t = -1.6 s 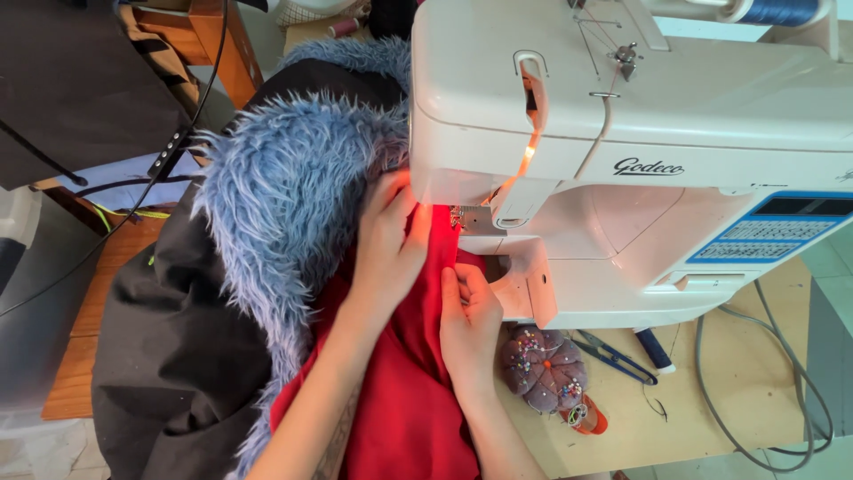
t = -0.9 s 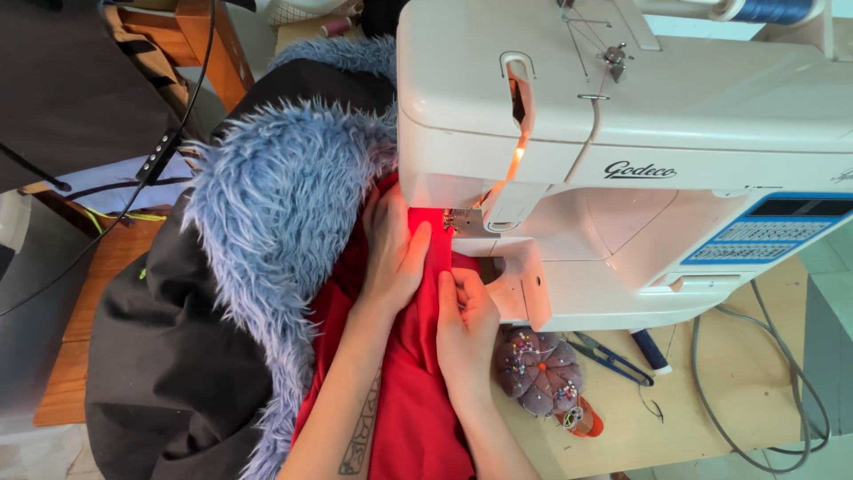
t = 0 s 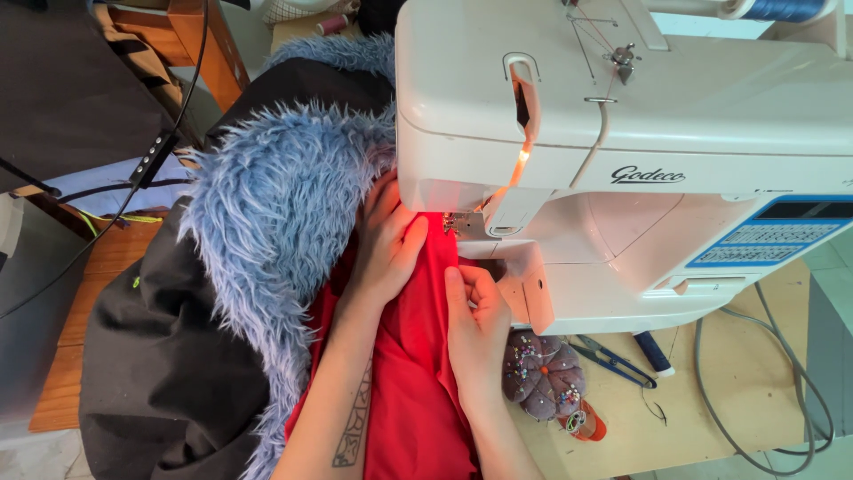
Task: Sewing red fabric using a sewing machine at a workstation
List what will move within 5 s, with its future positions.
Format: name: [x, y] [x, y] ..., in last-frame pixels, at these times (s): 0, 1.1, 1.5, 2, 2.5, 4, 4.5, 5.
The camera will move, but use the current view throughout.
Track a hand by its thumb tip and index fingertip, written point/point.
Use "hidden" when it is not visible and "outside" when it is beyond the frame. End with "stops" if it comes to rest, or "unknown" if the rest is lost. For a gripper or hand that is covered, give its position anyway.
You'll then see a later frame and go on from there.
red satin fabric: [407, 353] [413, 352] [414, 350] [410, 350] [408, 348] [359, 351] [332, 339] [402, 348]
left hand: [414, 215]/[430, 198] [426, 220]/[424, 207] [425, 230]/[432, 206] [419, 221]/[431, 191] [412, 214]/[420, 180] [402, 193]/[408, 202] [430, 207]/[436, 184] [430, 218]/[440, 200]
right hand: [454, 272]/[444, 272] [453, 259]/[454, 254] [446, 264]/[429, 271] [445, 264]/[427, 287] [444, 260]/[423, 275] [429, 273]/[406, 285] [429, 273]/[401, 271] [465, 245]/[452, 266]

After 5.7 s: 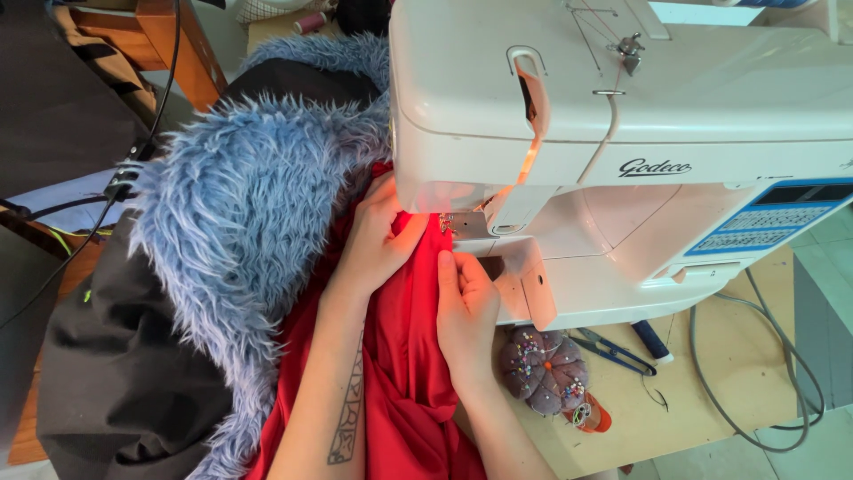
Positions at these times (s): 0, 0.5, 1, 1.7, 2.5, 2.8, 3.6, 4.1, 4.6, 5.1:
red satin fabric: [397, 349] [403, 346] [390, 346] [381, 344] stops
left hand: [425, 210]/[438, 201] [429, 200]/[432, 195] [432, 196]/[423, 197] [432, 225]/[424, 203] [418, 203]/[439, 195] [422, 198]/[434, 197] [417, 243]/[431, 215] [414, 228]/[437, 199] [428, 228]/[430, 207] [439, 249]/[432, 205]
right hand: [450, 252]/[435, 274] [448, 252]/[432, 270] [453, 259]/[439, 275] [428, 270]/[423, 278] [436, 304]/[418, 290] [431, 304]/[415, 289] [434, 298]/[418, 281] [441, 290]/[426, 272] [448, 265]/[418, 268] [443, 273]/[419, 285]

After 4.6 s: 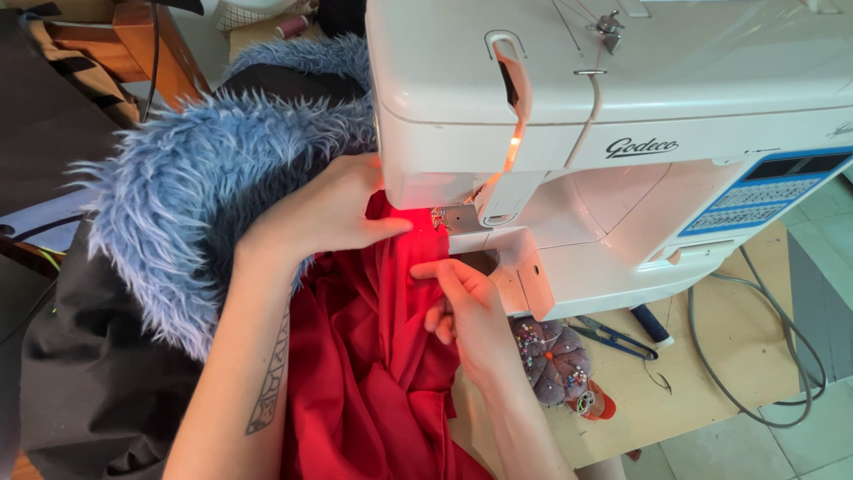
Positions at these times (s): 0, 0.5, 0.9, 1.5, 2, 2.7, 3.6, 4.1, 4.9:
red satin fabric: [371, 349] [372, 347] [370, 349] [376, 350] [370, 348] [374, 344] [392, 341] stops
left hand: [418, 225]/[419, 204] [430, 244]/[421, 201] [404, 246]/[415, 210] [413, 288]/[403, 211] [386, 262]/[394, 219] [394, 248]/[397, 223] [393, 257]/[386, 220] [393, 254]/[396, 216] [350, 221]/[376, 217]
right hand: [442, 261]/[411, 266] [437, 269]/[413, 283] [432, 276]/[409, 290] [435, 278]/[409, 288] [422, 286]/[418, 291] [402, 303]/[416, 274] [433, 267]/[446, 271] [451, 299]/[429, 292] [452, 315]/[435, 323]

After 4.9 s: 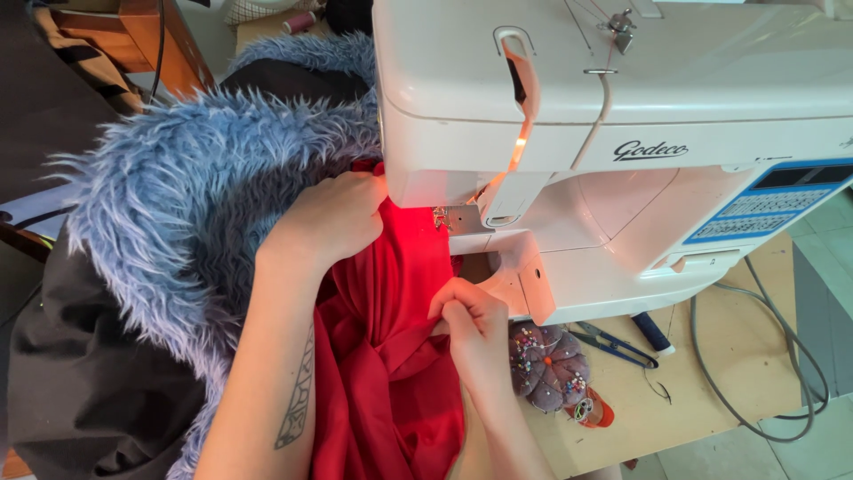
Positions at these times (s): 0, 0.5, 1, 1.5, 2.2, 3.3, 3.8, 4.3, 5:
left hand: [349, 216]/[377, 214] [396, 256]/[390, 224] [358, 234]/[415, 197] [364, 232]/[399, 188] [352, 253]/[403, 206] [343, 227]/[389, 209] [337, 209]/[399, 191] [377, 158]/[390, 178] [384, 255]/[403, 205]
right hand: [451, 317]/[433, 325] [429, 310]/[442, 337] [431, 307]/[444, 337] [432, 303]/[452, 307] [447, 297]/[448, 304] [456, 284]/[449, 301] [458, 286]/[447, 294] [459, 285]/[449, 289] [449, 292]/[430, 306]

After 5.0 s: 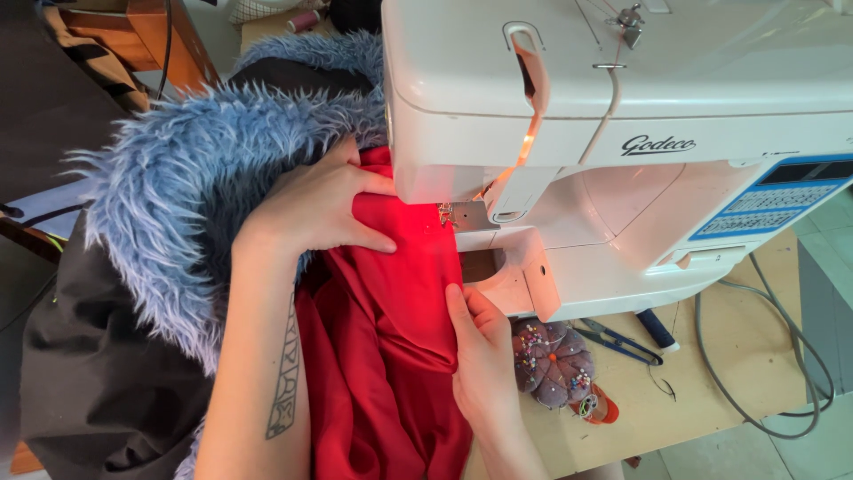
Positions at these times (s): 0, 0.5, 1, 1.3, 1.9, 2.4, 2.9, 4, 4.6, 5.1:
left hand: [390, 251]/[409, 202] [350, 234]/[404, 190] [333, 217]/[401, 186] [329, 209]/[393, 178] [434, 272]/[447, 173] [398, 270]/[428, 193] [354, 235]/[402, 205] [339, 222]/[420, 193] [342, 225]/[416, 200] [327, 222]/[411, 196]
right hand: [454, 288]/[436, 302] [462, 283]/[456, 322] [458, 287]/[446, 308] [463, 282]/[460, 323] [452, 287]/[441, 315] [451, 283]/[439, 298] [449, 286]/[436, 312] [457, 287]/[440, 290] [457, 287]/[451, 319] [458, 291]/[443, 313]

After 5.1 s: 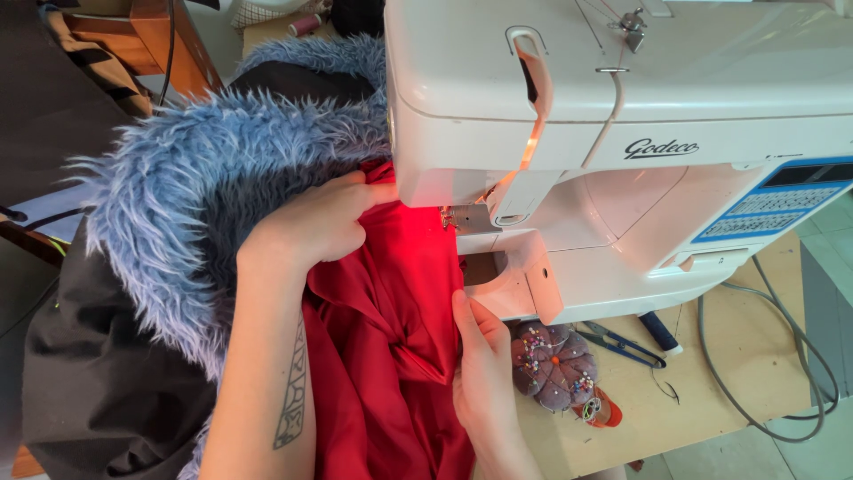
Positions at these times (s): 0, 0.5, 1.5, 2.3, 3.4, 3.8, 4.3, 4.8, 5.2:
red satin fabric: [389, 336] [388, 337] [388, 334] [389, 347] [375, 354] [373, 353] [373, 353] stops
left hand: [327, 226]/[411, 199] [323, 225]/[409, 189] [344, 204]/[414, 206] [411, 219]/[418, 213] [427, 252]/[439, 194] [424, 257]/[433, 180] [416, 245]/[430, 196] [376, 246]/[408, 223] [367, 224]/[418, 205]
right hand: [459, 294]/[444, 316] [455, 294]/[454, 327] [452, 293]/[456, 333] [461, 295]/[443, 313] [423, 303]/[452, 343] [450, 296]/[452, 342] [450, 301]/[451, 344] [452, 299]/[447, 338] [455, 299]/[446, 329]

